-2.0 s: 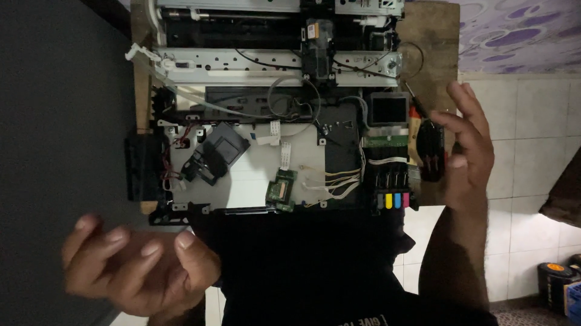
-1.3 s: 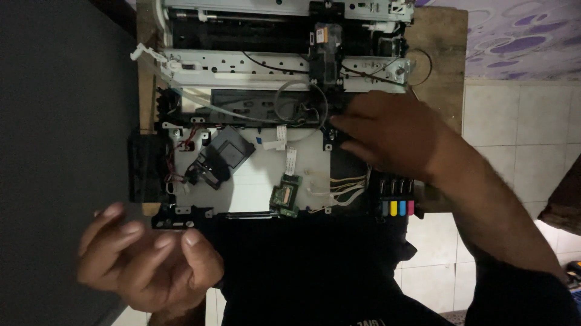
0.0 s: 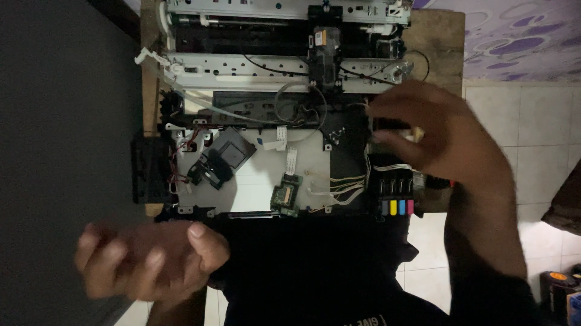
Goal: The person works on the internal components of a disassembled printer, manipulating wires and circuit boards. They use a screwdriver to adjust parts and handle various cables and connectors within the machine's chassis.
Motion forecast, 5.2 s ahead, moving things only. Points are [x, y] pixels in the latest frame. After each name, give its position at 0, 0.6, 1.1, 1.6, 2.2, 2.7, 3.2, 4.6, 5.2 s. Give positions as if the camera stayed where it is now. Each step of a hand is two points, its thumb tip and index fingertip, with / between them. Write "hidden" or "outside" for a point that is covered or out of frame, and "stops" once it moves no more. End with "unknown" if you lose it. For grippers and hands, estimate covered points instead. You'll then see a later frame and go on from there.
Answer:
black and red screwdriver: [433, 135] [431, 131] [430, 137] [429, 134] [438, 133] [427, 119] [423, 132] stops
left hand: [187, 229]/[156, 249] [271, 225]/[151, 319] [269, 197]/[211, 241] [262, 248]/outside [202, 253]/[226, 267] [288, 299]/[287, 282] [214, 262]/[218, 263] [200, 285]/[196, 268] [193, 254]/[199, 254]
right hand: [375, 137]/[365, 114] [431, 152]/[429, 139] [434, 147]/[437, 137] [445, 150]/[445, 139] [423, 135]/[437, 127] [426, 115]/[428, 123] [425, 107]/[428, 111] [419, 110]/[423, 126] [422, 107]/[425, 122]

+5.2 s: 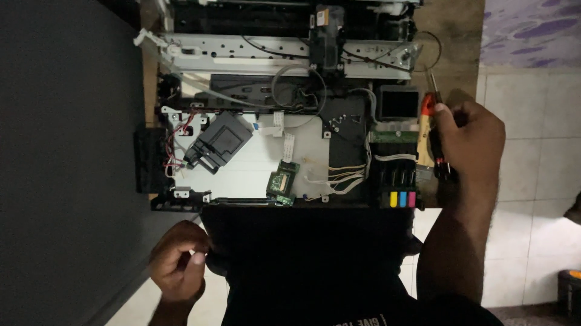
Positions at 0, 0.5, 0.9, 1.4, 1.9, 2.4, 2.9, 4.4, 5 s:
black and red screwdriver: [437, 134] [435, 119] stops
left hand: [202, 251]/[208, 250] [241, 240]/[236, 247] [244, 242]/[248, 230] [247, 246]/[247, 244] [247, 238]/[246, 238] [250, 231]/[247, 235] [188, 219]/[139, 214] [140, 184]/[65, 156] [175, 191]/[113, 172]
right hand: [440, 107]/[442, 122] [458, 136]/[447, 111] [415, 165]/[389, 119] [394, 160]/[383, 119] [396, 164]/[383, 114] [422, 166]/[410, 112] [465, 178]/[483, 114] [388, 226]/[390, 149] [384, 223]/[382, 146]

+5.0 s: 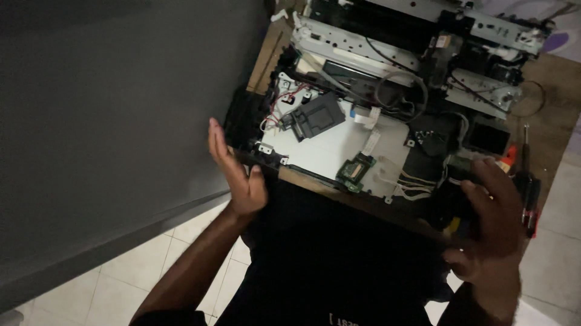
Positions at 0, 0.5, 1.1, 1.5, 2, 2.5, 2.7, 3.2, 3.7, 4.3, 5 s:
left hand: [254, 163]/[218, 128] [256, 162]/[243, 123] [252, 162]/[238, 131] [249, 160]/[237, 136] [227, 162]/[232, 143] [212, 101]/[215, 82] [205, 85]/[208, 76] [217, 131]/[220, 140] [230, 157]/[236, 165] [227, 164]/[230, 171] [232, 145]/[222, 143]
right hand: [450, 257]/[469, 184] [430, 248]/[459, 180] [419, 232]/[458, 180] [422, 231]/[458, 177] [420, 231]/[452, 178] [416, 225]/[449, 178] [417, 225]/[448, 178] [415, 221]/[439, 175] [413, 221]/[436, 172] [412, 218]/[433, 171] [410, 213]/[432, 169]

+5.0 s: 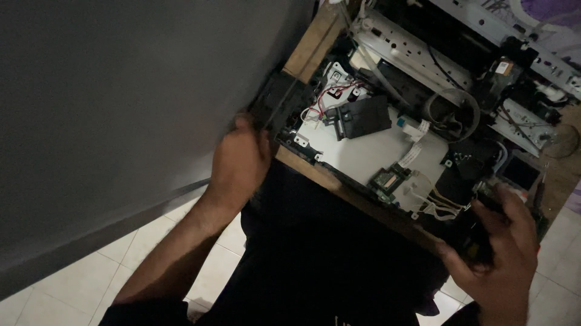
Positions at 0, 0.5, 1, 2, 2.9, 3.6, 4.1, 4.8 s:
white flat ribbon cable: [478, 120] [478, 120] [478, 120] [478, 120] [470, 124] [487, 124] [482, 126] [490, 126]
left hand: [263, 133]/[252, 129] [273, 158]/[254, 132] [406, 215]/[408, 218] [410, 205]/[421, 163] [430, 152]/[425, 140] [464, 149]/[466, 152] [466, 152]/[468, 152] [474, 151]/[473, 153]
right hand: [442, 240]/[478, 202] [448, 244]/[484, 204] [456, 251]/[503, 209] [449, 240]/[494, 207] [439, 246]/[481, 211] [463, 178]/[460, 169] [464, 164]/[460, 160] [476, 170]/[460, 171]

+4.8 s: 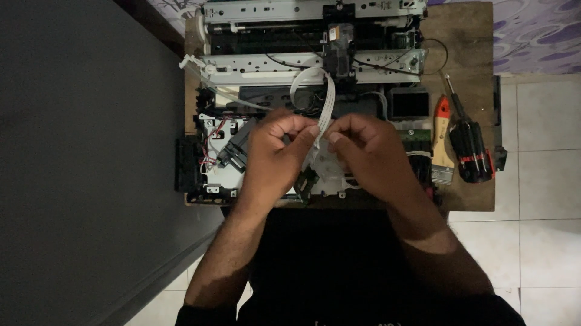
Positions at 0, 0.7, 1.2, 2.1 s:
left hand: [315, 126]/[319, 126] [321, 130]/[323, 129] [312, 137]/[314, 138] [250, 203]/[244, 190]
right hand: [336, 136]/[327, 143] [334, 137]/[328, 146] [355, 132]/[345, 138] [501, 186]/[499, 185]

